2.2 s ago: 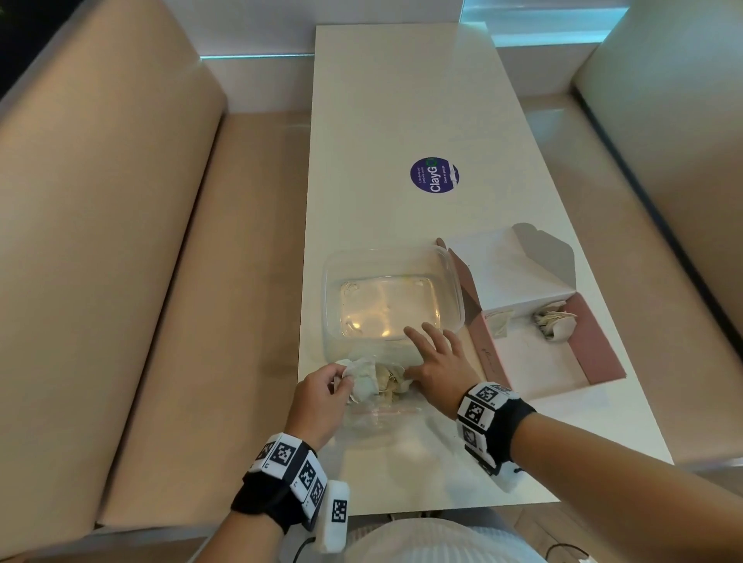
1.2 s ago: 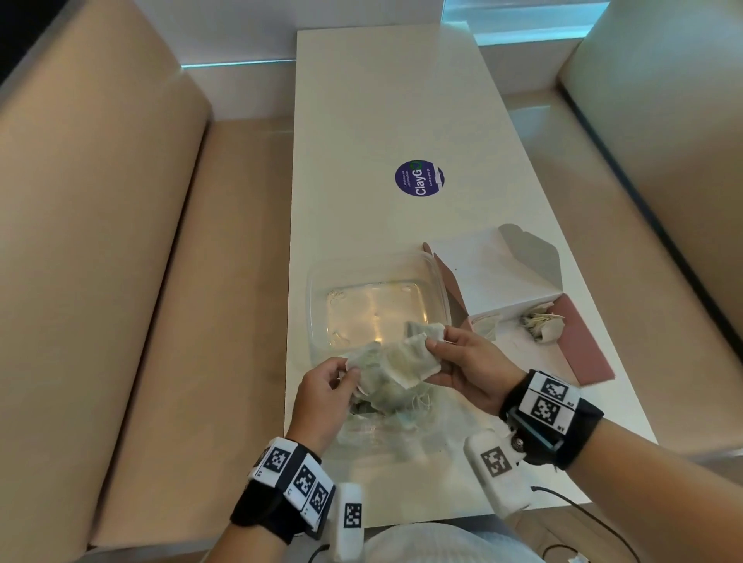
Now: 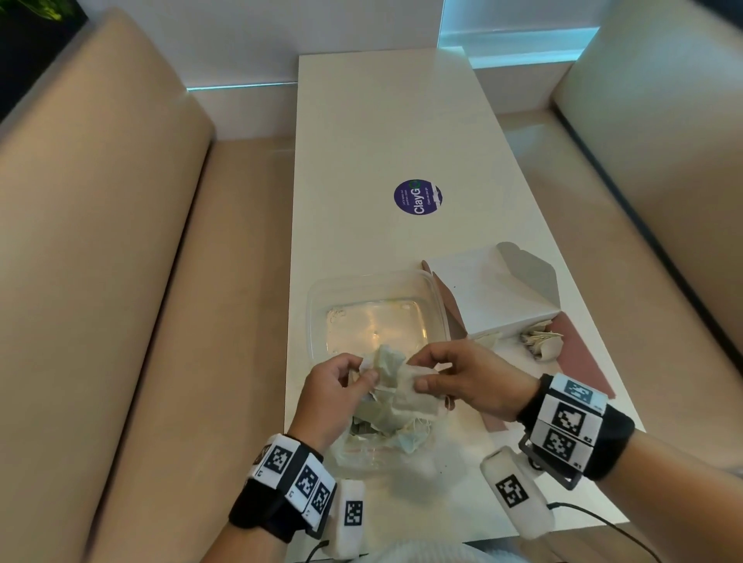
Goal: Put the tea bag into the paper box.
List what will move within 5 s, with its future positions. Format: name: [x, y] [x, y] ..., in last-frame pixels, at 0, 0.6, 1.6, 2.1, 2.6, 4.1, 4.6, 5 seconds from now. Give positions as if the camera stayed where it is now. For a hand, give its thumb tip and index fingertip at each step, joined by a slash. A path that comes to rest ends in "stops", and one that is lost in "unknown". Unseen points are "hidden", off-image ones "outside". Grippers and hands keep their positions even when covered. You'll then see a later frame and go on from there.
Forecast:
pale tea bag: [416, 389] [399, 377] [395, 381] [405, 390] [407, 410] [432, 419] stops
pale tea bag: [384, 366] [380, 380] [378, 387] [368, 372] [395, 378] hidden hidden hidden
left hand: [377, 372]/[377, 376] [381, 382]/[386, 386] [390, 387]/[388, 391] [357, 370]/[365, 380] [390, 381]/[392, 383] [389, 441]/[382, 438] [397, 413]/[394, 421] [397, 415]/[393, 405]
right hand: [412, 384]/[406, 373] [419, 370]/[420, 333] [408, 380]/[403, 366] [417, 393]/[420, 388] [412, 397]/[418, 392] [443, 409]/[448, 412] [411, 440]/[409, 438] [431, 416]/[427, 415]

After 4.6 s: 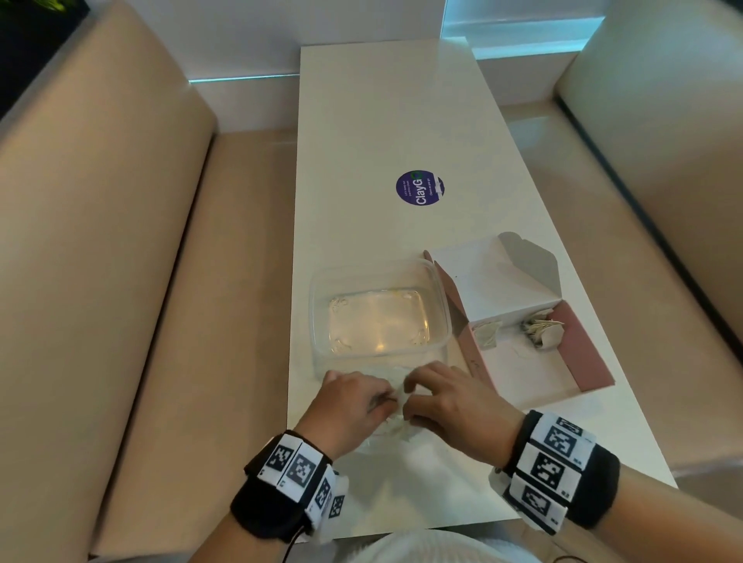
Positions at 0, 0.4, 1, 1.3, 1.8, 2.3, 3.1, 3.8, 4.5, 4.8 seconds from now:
clear plastic bag of tea bags: [395, 412] [402, 411] [410, 407] [389, 404] stops
pale tea bag: [435, 401] [436, 400] [438, 399] [434, 411] [396, 383] [393, 389] [422, 368] [435, 386] [477, 373] [491, 372]
pale tea bag: hidden hidden hidden [368, 370] [364, 349] [373, 363] [374, 368] [387, 345] [448, 371] [459, 376]
left hand: [399, 396]/[396, 404] [399, 398]/[395, 389] [397, 395]/[382, 419] [361, 365]/[368, 374] [360, 357]/[373, 356] [375, 363]/[388, 365] [366, 359]/[379, 362] [377, 351]/[388, 351] [475, 381]/[472, 366] [481, 383]/[482, 370]
right hand: [412, 422]/[410, 420] [432, 399]/[428, 399] [451, 391]/[443, 391] [432, 393]/[413, 371] [405, 369]/[399, 365] [403, 369]/[403, 371] [424, 351]/[429, 349] [441, 366]/[436, 368] [466, 352]/[457, 344] [475, 367]/[474, 351]

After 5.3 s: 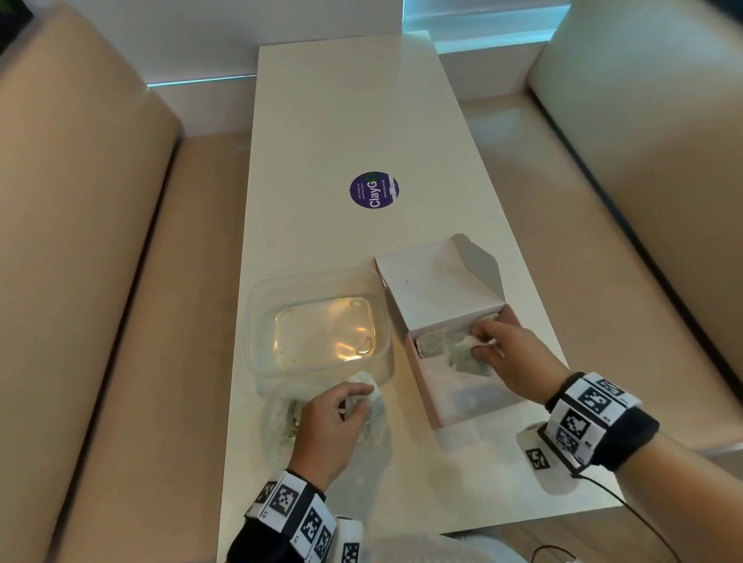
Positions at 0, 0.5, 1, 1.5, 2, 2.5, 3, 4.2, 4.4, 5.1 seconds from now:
clear plastic bag of tea bags: [290, 420] [290, 420] [290, 420] [290, 420] [290, 420] [290, 420] [290, 420] [306, 422] [291, 430] [278, 432]
pale tea bag: [467, 355] [428, 397] [420, 354] [415, 348] [424, 343] stops
pale tea bag: [361, 389] [361, 394] [355, 399] [352, 401] [373, 396] [379, 392] [425, 357] [401, 358] stops
bunch of tea bags: hidden hidden hidden hidden hidden hidden hidden [335, 424] [316, 421] [316, 419]
left hand: [370, 399]/[376, 389] [369, 406]/[378, 397] [363, 409]/[371, 399] [362, 414]/[370, 406] [378, 409]/[363, 400] [386, 408]/[388, 402] [378, 408]/[381, 396] [303, 422]/[307, 412] [297, 434]/[306, 409] [293, 455]/[289, 399]
right hand: [476, 349]/[480, 350] [433, 389]/[434, 389] [430, 353]/[429, 347] [426, 339]/[425, 339] [382, 398]/[370, 375] [382, 400]/[378, 366] [446, 367]/[445, 361] [378, 399]/[369, 391] [337, 425]/[327, 409] [340, 412]/[325, 392]

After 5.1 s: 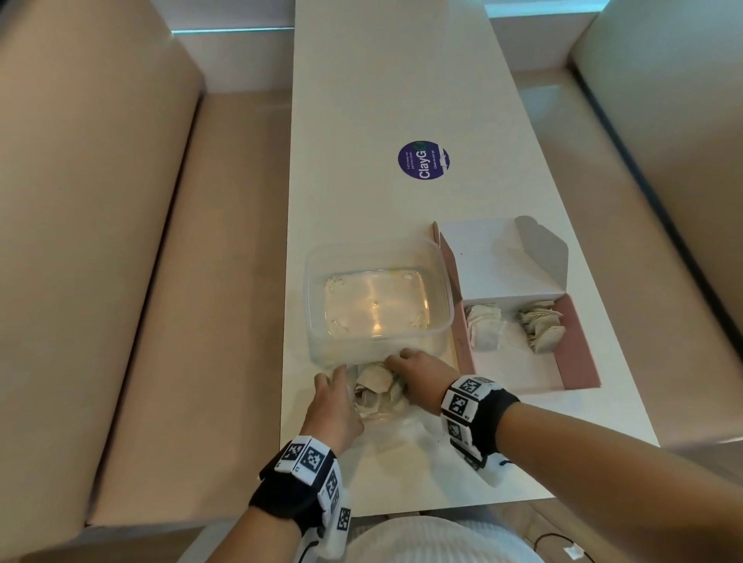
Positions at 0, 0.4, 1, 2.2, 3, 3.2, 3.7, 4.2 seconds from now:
clear plastic bag of tea bags: [378, 398] [390, 412] [412, 430] stops
bunch of tea bags: [376, 388] [387, 380] [389, 371] [362, 351] [298, 342] [324, 348] [374, 351] [337, 345]
left hand: [357, 422]/[348, 367] [378, 418]/[358, 362] [404, 391]/[387, 337] [366, 360]/[371, 338] [310, 341]/[312, 332] [337, 346]/[341, 340] [372, 352]/[379, 332] [347, 339]/[349, 337]
right hand: [402, 382]/[385, 363] [412, 373]/[396, 359] [390, 374]/[380, 350] [391, 359]/[398, 361] [456, 326]/[451, 327] [427, 374]/[422, 370] [401, 351]/[403, 351] [434, 337]/[433, 338]

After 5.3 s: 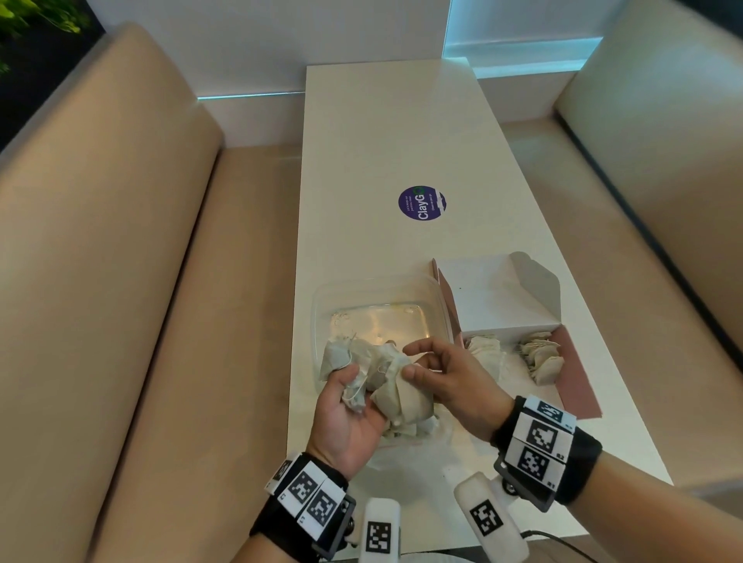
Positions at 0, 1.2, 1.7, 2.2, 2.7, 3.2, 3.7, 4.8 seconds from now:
bunch of tea bags: [375, 377] [388, 408] [387, 409] [391, 407] [395, 401] [398, 385] [405, 390] [387, 362]
square grey-green tea bag: [336, 358] [317, 399] [300, 400] stops
left hand: [368, 360]/[392, 346] [391, 396]/[400, 373] [388, 418]/[402, 384] [389, 421]/[410, 385] [390, 411]/[412, 385] [386, 389]/[409, 378] [408, 383]/[406, 384] [397, 351]/[398, 346]
right hand: [401, 370]/[401, 356] [400, 412]/[401, 361] [433, 391]/[425, 368] [413, 396]/[412, 381] [418, 373]/[421, 373] [458, 343]/[458, 341] [443, 363]/[443, 357] [408, 357]/[399, 354]

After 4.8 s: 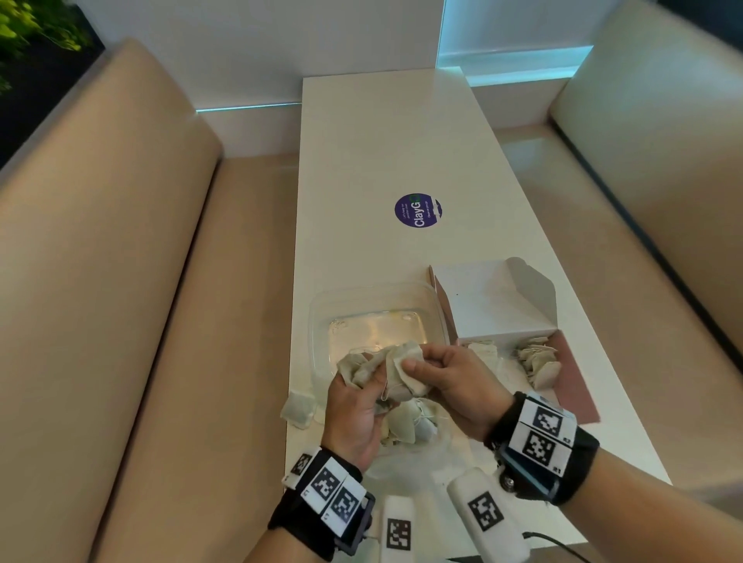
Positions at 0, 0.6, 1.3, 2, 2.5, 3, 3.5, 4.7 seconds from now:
bunch of tea bags: [383, 370] [363, 382] [388, 379] [389, 392] [404, 394] [406, 390] [412, 386] [430, 395]
left hand: [393, 359]/[394, 353] [360, 369]/[372, 361] [367, 370]/[386, 363] [404, 384]/[410, 372] [410, 414]/[410, 382] [416, 410]/[412, 375] [402, 429]/[408, 394] [418, 399]/[430, 394]
right hand: [403, 365]/[395, 362] [463, 325]/[451, 321] [417, 365]/[417, 366] [412, 417]/[399, 415] [412, 375]/[403, 358] [394, 385]/[392, 373] [418, 345]/[421, 350] [428, 375]/[430, 375]

